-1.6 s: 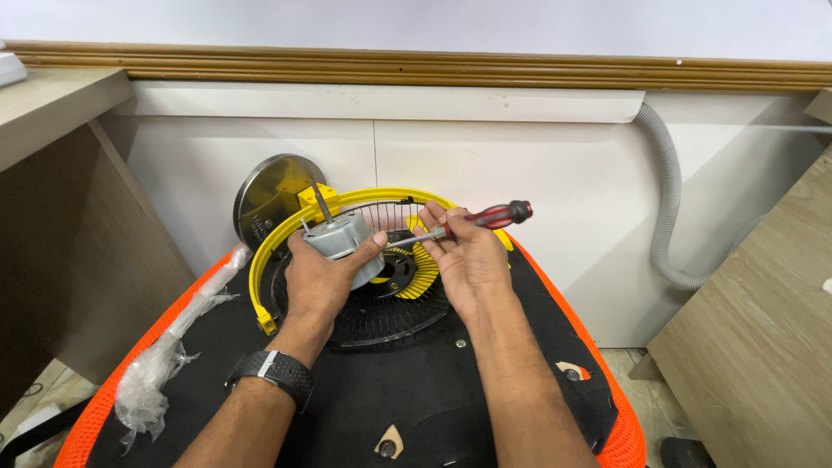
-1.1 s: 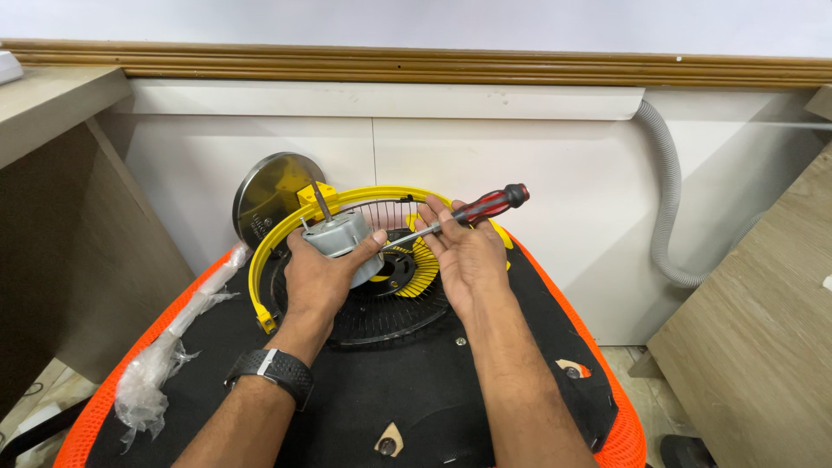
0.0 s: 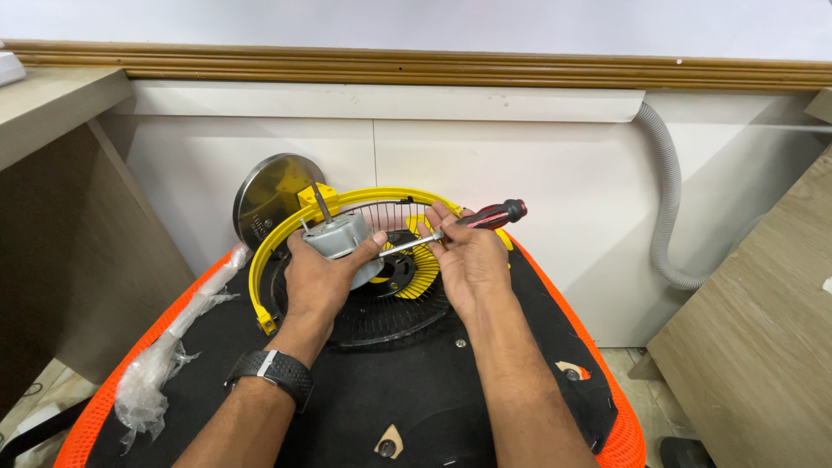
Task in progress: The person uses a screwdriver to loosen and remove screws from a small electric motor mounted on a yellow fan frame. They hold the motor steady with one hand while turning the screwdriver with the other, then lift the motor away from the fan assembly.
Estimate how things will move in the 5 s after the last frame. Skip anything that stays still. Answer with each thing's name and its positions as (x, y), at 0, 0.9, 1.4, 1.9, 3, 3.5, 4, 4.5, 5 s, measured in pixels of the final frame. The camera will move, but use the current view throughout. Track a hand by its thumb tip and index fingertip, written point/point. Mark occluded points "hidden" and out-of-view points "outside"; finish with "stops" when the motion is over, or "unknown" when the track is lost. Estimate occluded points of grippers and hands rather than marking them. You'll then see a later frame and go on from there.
left hand: (383, 238)/(315, 230) (383, 240)/(310, 235) (364, 225)/(304, 231) (380, 239)/(308, 233) (378, 243)/(306, 237) (377, 238)/(303, 241) stops
right hand: (448, 221)/(458, 209) (465, 217)/(468, 216) (458, 211)/(464, 210) (447, 213)/(460, 209) (455, 214)/(461, 209) (445, 215)/(458, 212) (451, 217)/(445, 210) (448, 222)/(453, 211) (455, 218)/(458, 212)

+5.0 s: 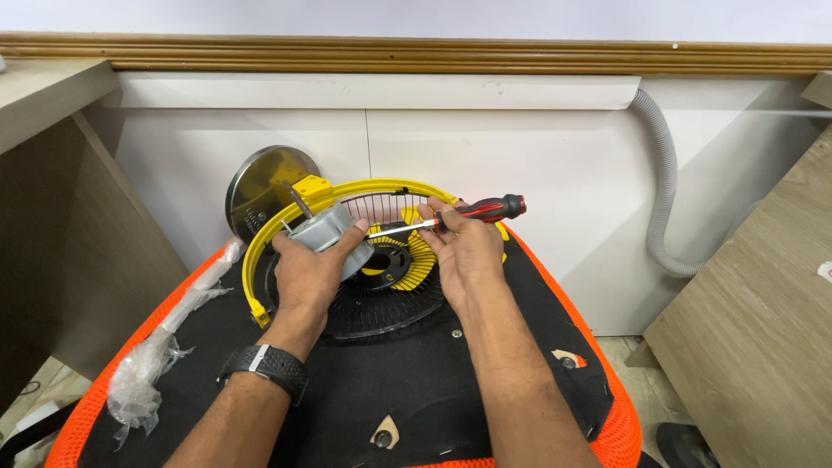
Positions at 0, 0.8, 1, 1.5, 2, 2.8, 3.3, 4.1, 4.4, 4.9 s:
red and black screwdriver: (447, 220) (443, 213) (438, 209) (445, 210) (443, 214) (451, 217) (378, 222) (393, 225) (441, 236) (449, 228)
left hand: (364, 226)/(292, 237) (351, 217)/(290, 233) (334, 211)/(284, 236) (338, 213)/(279, 237) (342, 222)/(281, 241) (321, 208)/(274, 239) (321, 211)/(275, 239) (332, 214)/(292, 221) (336, 216)/(273, 229) (310, 210)/(286, 254)
right hand: (448, 207)/(452, 201) (434, 203)/(443, 201) (436, 209)/(445, 195) (446, 195)/(451, 200) (447, 205)/(450, 200) (414, 193)/(426, 198) (337, 228)/(348, 222) (367, 231)/(369, 231) (450, 193)/(436, 202) (462, 178)/(446, 192)

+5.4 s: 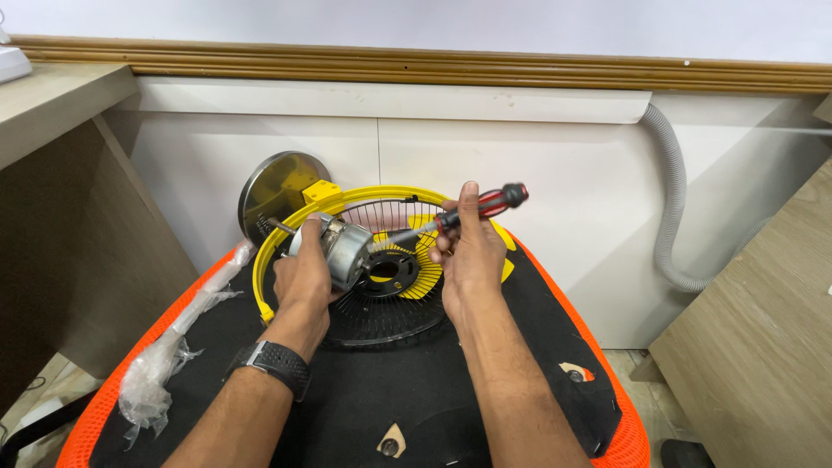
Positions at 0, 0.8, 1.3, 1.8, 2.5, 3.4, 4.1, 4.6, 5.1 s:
red and black screwdriver: (446, 221) (437, 219) (436, 219) (435, 217) (413, 225) (423, 225) (428, 223) (444, 213) (436, 215)
small silver electric motor: (337, 251) (334, 251) (335, 250) (338, 250) (340, 240) (345, 224) (353, 221) (344, 217) (340, 244)
left hand: (312, 216)/(302, 259) (309, 213)/(305, 261) (314, 220)/(301, 269) (321, 216)/(306, 261) (320, 226)/(326, 254) (349, 253)/(313, 213) (355, 257)/(333, 208) (354, 251)/(326, 193) (344, 288)/(323, 223)
right hand: (471, 188)/(445, 213) (444, 205)/(437, 224) (446, 204)/(434, 214) (434, 205)/(429, 212) (414, 219)/(414, 224) (459, 206)/(440, 221) (464, 205)/(439, 220) (497, 206)/(461, 219) (460, 202)/(450, 217)

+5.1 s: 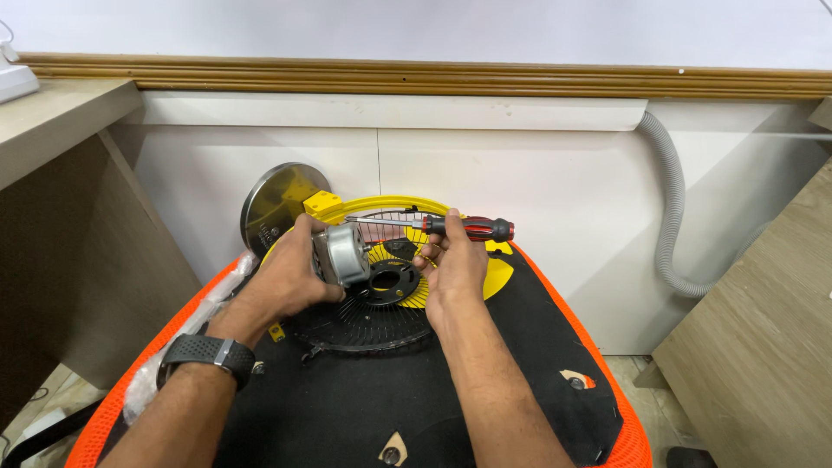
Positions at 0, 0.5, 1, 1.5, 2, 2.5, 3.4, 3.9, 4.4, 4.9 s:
red and black screwdriver: (432, 225) (410, 229) (439, 229) (445, 228) (454, 235) (447, 236) (452, 227) stops
small silver electric motor: (337, 255) (338, 264) (335, 249) (371, 254) (362, 253) stops
left hand: (341, 299)/(320, 234) (354, 306)/(319, 231) (358, 289)/(318, 220) (393, 293)/(363, 225) (383, 285)/(336, 227) (378, 285)/(338, 226) (382, 292)/(350, 222) (383, 294)/(338, 226) stops
right hand: (454, 212)/(445, 227) (428, 211)/(422, 221) (468, 218)/(451, 230) (468, 218)/(462, 225) (471, 217)/(477, 222) (461, 217)/(463, 227) (451, 215)/(454, 215) (455, 214)/(457, 213) (456, 210)/(458, 212) (457, 216)/(464, 215)

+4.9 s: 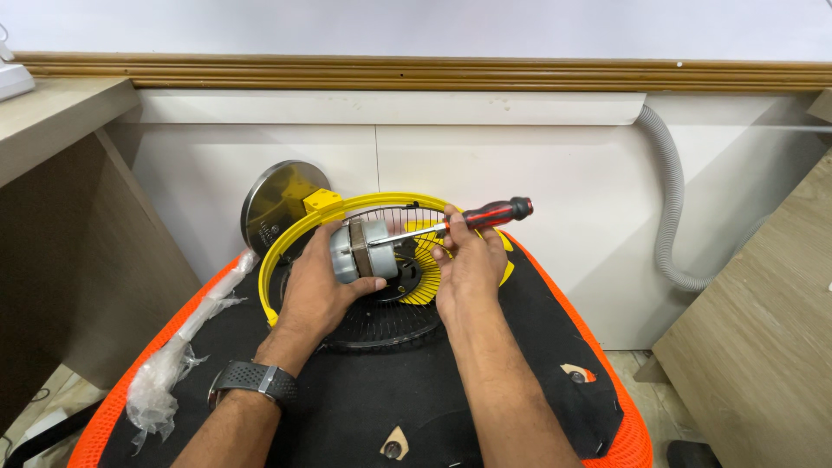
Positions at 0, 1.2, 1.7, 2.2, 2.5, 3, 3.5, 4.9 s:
left hand: (384, 285)/(337, 223) (348, 251)/(338, 220) (343, 242)/(344, 224) (349, 245)/(348, 221) (344, 239)/(346, 225) (343, 244)/(344, 222) (343, 242)/(343, 221) (349, 214)/(330, 229)
right hand: (456, 211)/(463, 210) (465, 217)/(464, 220) (465, 207)/(465, 218) (460, 213)/(458, 213) (461, 212)/(463, 212) (461, 212)/(467, 209) (454, 210)/(465, 211) (480, 216)/(468, 217)

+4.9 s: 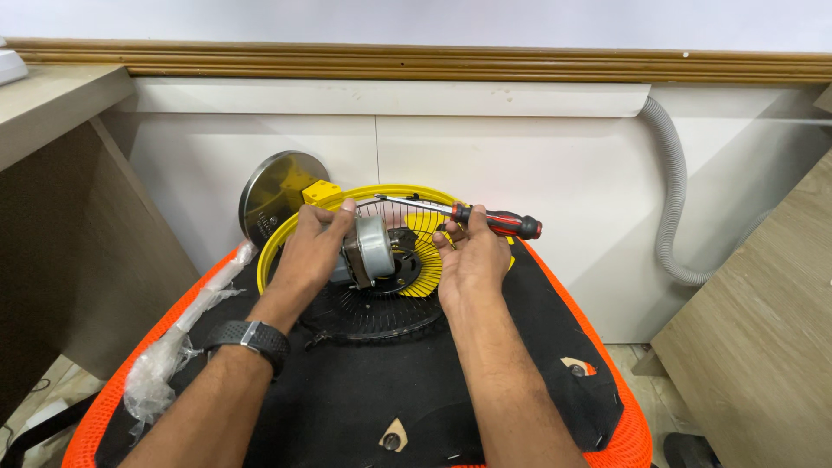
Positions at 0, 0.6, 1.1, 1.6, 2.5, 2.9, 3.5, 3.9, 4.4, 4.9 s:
red and black screwdriver: (459, 213) (461, 214) (461, 214) (461, 214) (473, 222) (467, 222) (461, 221) (459, 215) stops
small silver electric motor: (360, 251) (369, 241) (369, 227) (377, 241) (371, 249) stops
left hand: (348, 205)/(330, 220) (403, 259)/(331, 221) (405, 252)/(344, 206) (399, 251)/(361, 214) (355, 234)/(362, 214) (355, 236)/(362, 214) (354, 237)/(361, 215) (357, 243)/(363, 213) (357, 241)/(360, 215) (351, 235)/(354, 215)
right hand: (481, 207)/(469, 208) (484, 207)/(472, 210) (486, 209)/(468, 208) (485, 204)/(473, 211) (499, 205)/(497, 220) (485, 204)/(487, 218) (476, 198)/(477, 223) (474, 196)/(480, 216) (473, 195)/(485, 215) (474, 201)/(474, 212)

